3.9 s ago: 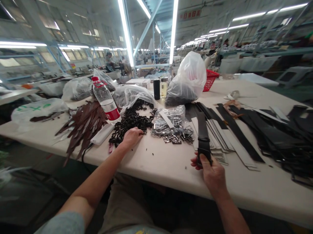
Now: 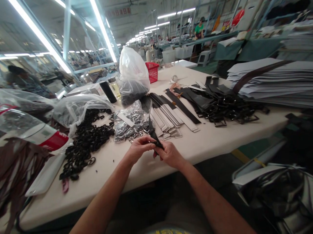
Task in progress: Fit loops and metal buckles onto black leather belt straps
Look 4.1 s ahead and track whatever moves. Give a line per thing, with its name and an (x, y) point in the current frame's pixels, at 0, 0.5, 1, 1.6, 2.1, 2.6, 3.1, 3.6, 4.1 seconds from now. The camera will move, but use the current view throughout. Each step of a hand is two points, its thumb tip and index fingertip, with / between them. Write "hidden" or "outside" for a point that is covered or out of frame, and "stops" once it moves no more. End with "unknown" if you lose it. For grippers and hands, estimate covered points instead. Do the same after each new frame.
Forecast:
black leather strap with buckle: (153, 131) (156, 126) (154, 130) (146, 133) (139, 127) (146, 131) (165, 99) (199, 100) (200, 99)
plain black leather strap: (183, 107) (183, 107) (183, 107) (183, 107) (183, 107) (183, 107) (183, 107) (183, 107) (175, 102)
left hand: (157, 146)/(155, 143) (156, 147)/(157, 145) (148, 135)/(150, 137) (148, 137)/(153, 135) (155, 141)/(160, 139) (156, 144)/(164, 139) (150, 138)/(154, 132) (153, 138)/(155, 131) (157, 142)/(157, 132)
right hand: (153, 147)/(152, 149) (153, 145)/(153, 148) (157, 145)/(156, 151) (152, 146)/(153, 151) (152, 147)/(155, 153) (157, 147)/(157, 153) (168, 105)/(171, 113) (204, 93)/(204, 93) (182, 111)/(186, 109)

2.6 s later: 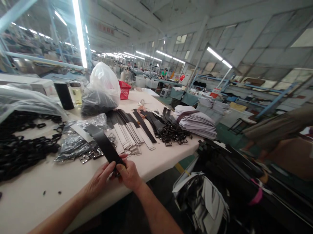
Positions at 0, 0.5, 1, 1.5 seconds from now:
black leather strap with buckle: (107, 147) (132, 119) (157, 123) (158, 123)
plain black leather strap: (145, 126) (145, 126) (145, 126) (140, 121)
left hand: (117, 160)/(124, 156) (111, 154)/(115, 148) (114, 154)/(117, 148) (118, 159)/(119, 148)
right hand: (116, 164)/(114, 171) (134, 125)/(135, 132) (160, 119)/(161, 119) (145, 130)/(148, 129)

